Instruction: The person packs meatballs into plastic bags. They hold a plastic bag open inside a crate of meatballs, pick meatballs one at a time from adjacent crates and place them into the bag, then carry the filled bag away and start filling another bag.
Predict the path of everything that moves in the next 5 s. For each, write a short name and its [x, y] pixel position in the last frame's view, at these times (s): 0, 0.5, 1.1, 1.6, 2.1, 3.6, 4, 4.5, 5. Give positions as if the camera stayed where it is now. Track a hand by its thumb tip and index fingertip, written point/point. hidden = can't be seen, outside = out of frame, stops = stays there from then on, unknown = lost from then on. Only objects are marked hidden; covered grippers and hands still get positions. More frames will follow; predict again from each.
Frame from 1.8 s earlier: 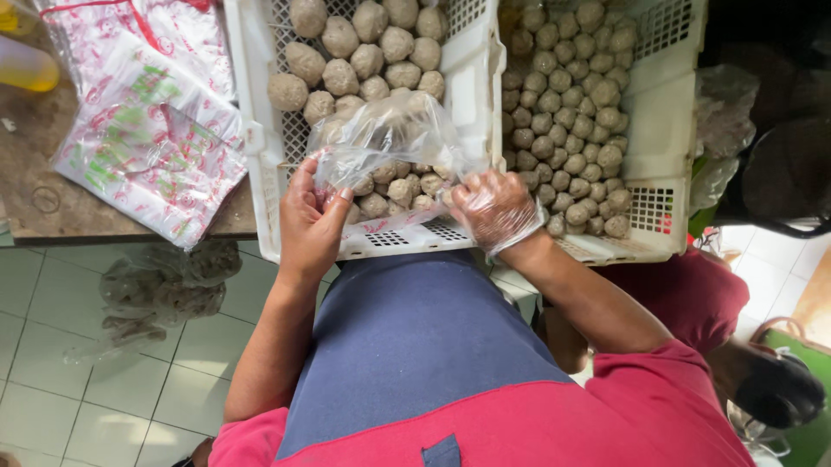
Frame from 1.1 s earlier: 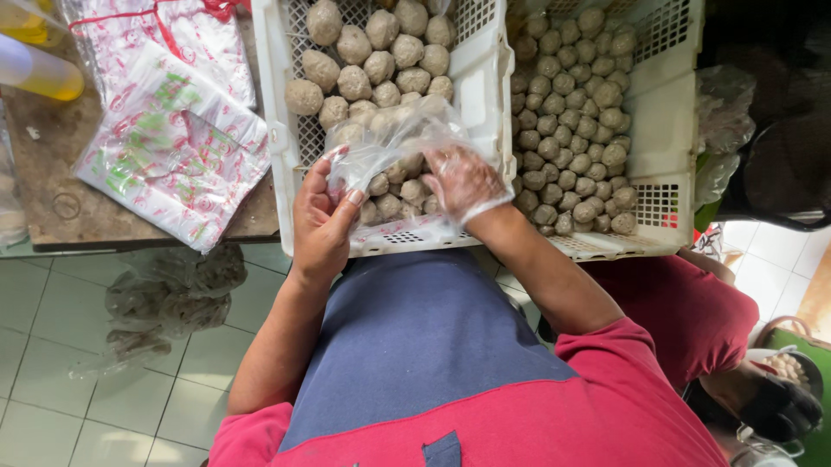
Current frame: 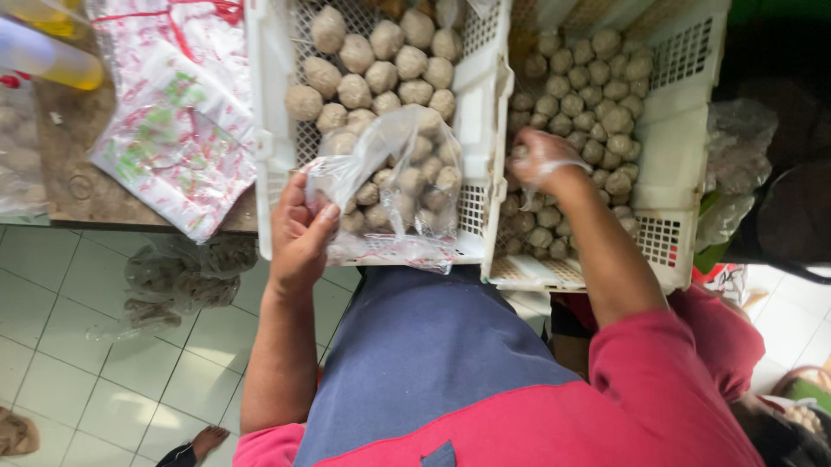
right hand: [501, 166]/[508, 146] [451, 178]/[446, 165] [511, 167]/[517, 156] [410, 203]/[402, 172] [499, 173]/[495, 160] [455, 198]/[438, 174] [470, 151]/[466, 141] [501, 155]/[503, 139] [397, 211]/[386, 169]

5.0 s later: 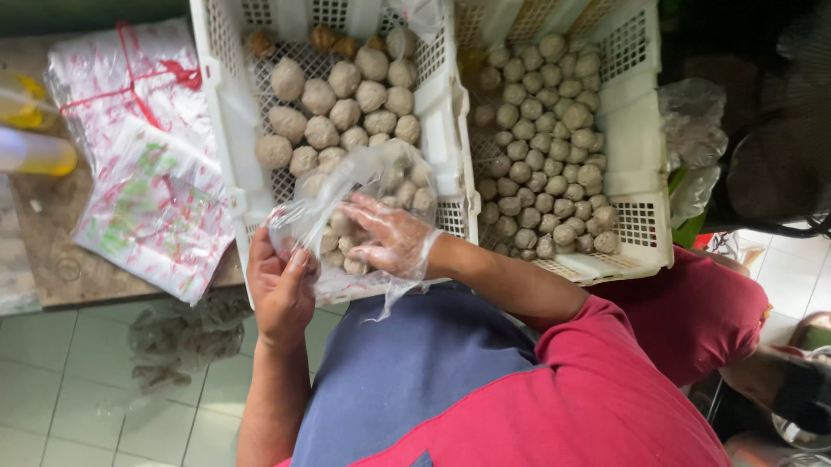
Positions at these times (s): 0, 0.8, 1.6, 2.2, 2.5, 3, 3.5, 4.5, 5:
left hand: [303, 255]/[281, 212] [300, 253]/[277, 211] [293, 254]/[270, 212] [287, 256]/[260, 214] [287, 254]/[262, 216] [299, 251]/[274, 209] [294, 247]/[267, 205] [299, 251]/[275, 212] [308, 246]/[283, 204]
right hand: [376, 238]/[359, 201] [459, 173]/[442, 165] [471, 161]/[455, 148] [437, 116]/[430, 117] [476, 95]/[481, 90] [381, 251]/[358, 219] [455, 122]/[448, 101] [476, 132]/[481, 117] [451, 149]/[436, 126]

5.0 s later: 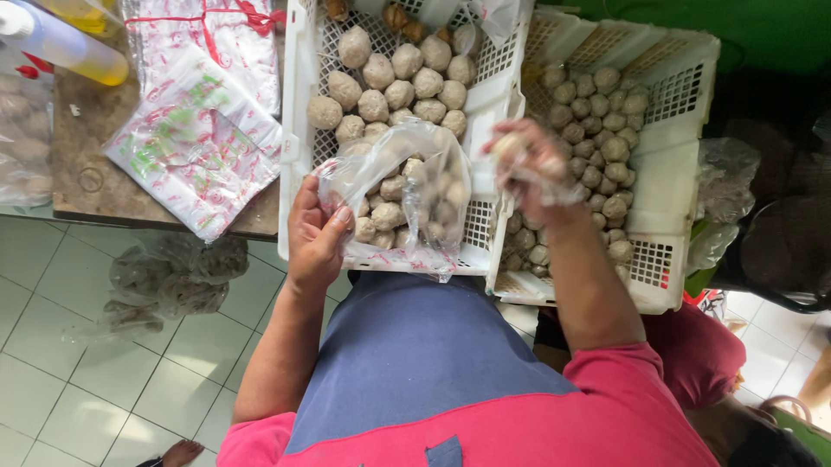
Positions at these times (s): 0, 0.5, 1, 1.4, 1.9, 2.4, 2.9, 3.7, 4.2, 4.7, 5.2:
clear plastic bag: [399, 198] [405, 197] [408, 203] [402, 203] [398, 201] [404, 200] [403, 200] [420, 205] [421, 211] [412, 209] [400, 202]
left hand: [346, 214]/[330, 167] [360, 213]/[350, 163] [349, 221]/[337, 172] [348, 219]/[335, 169] [352, 215]/[339, 164] [350, 221]/[339, 172] [342, 221]/[328, 172] [355, 223]/[345, 175] [348, 224]/[338, 178] [335, 228]/[320, 180] [357, 215]/[344, 166]
right hand: [500, 153]/[491, 128] [480, 197]/[486, 172] [555, 196]/[566, 181] [533, 181]/[539, 163] [420, 207]/[403, 195] [568, 150]/[569, 142] [517, 173]/[508, 168] [525, 228]/[513, 224] [558, 204]/[565, 190] [513, 189]/[508, 174] [442, 235]/[435, 206]

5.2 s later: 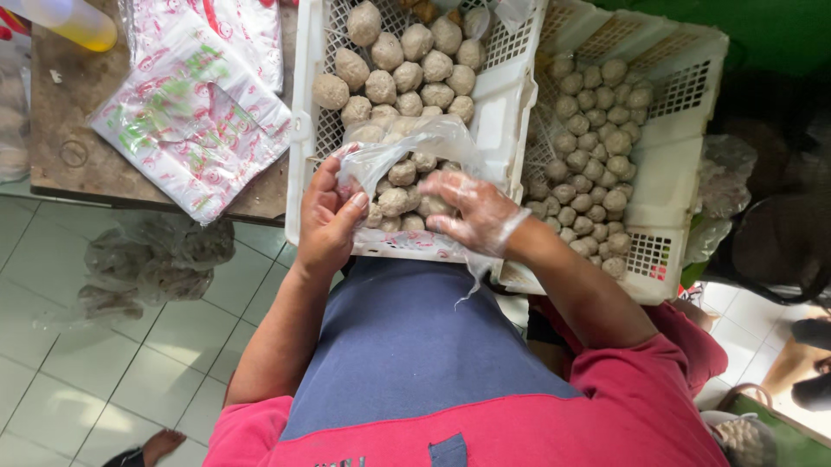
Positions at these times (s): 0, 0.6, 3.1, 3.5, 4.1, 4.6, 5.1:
clear plastic bag: [410, 185] [429, 166] [238, 286] stops
left hand: [365, 198]/[352, 146] [397, 211]/[416, 179] [180, 280]/[178, 290] [235, 305]/[229, 305] [291, 168]/[258, 129] [300, 51]/[282, 29] [288, 53]/[278, 35]
right hand: [449, 222]/[441, 192] [517, 231]/[500, 204] unknown

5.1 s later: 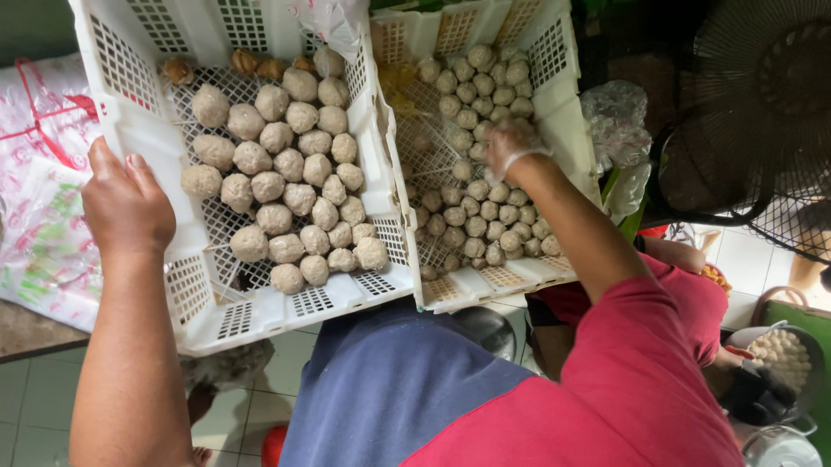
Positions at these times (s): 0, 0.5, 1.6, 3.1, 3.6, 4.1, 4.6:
left hand: [132, 160]/[115, 145] [133, 163]/[104, 141] [123, 170]/[96, 147] [162, 131]/[134, 104] [161, 141]/[143, 116] [132, 154]/[125, 133] [124, 157]/[115, 138]
right hand: [494, 171]/[503, 140] [468, 90]/[486, 68] [437, 117]/[445, 79] [484, 245]/[479, 231] [510, 220]/[538, 178] [470, 131]/[514, 104] [400, 151]/[405, 122]

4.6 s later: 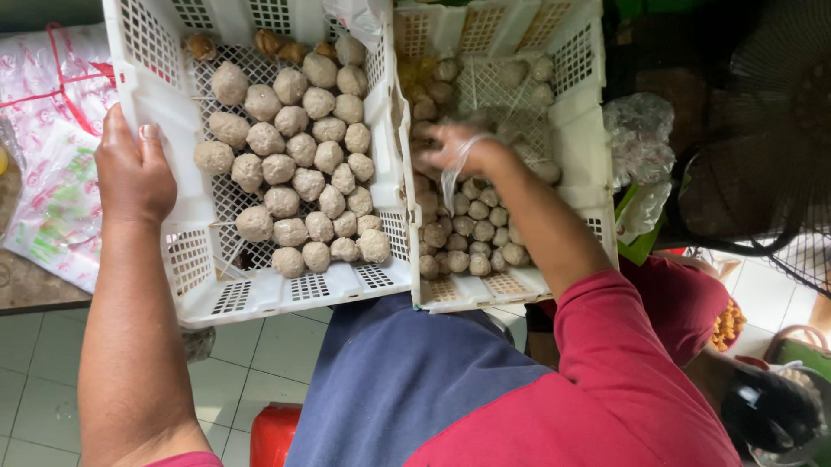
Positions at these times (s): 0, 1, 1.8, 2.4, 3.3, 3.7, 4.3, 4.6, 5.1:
left hand: [143, 129]/[136, 109] [142, 136]/[134, 109] [162, 98]/[134, 76] [167, 127]/[164, 110] [137, 141]/[138, 132] [154, 107]/[149, 114] [184, 255]/[171, 244] [181, 232]/[164, 218] [151, 214]/[153, 209]
right hand: [414, 147]/[422, 119] [462, 153]/[464, 120] [456, 220]/[463, 185] [573, 255]/[576, 246] [485, 211]/[482, 182] [468, 157]/[464, 118] [535, 219]/[548, 211] [530, 232]/[544, 225] [528, 228]/[532, 225]

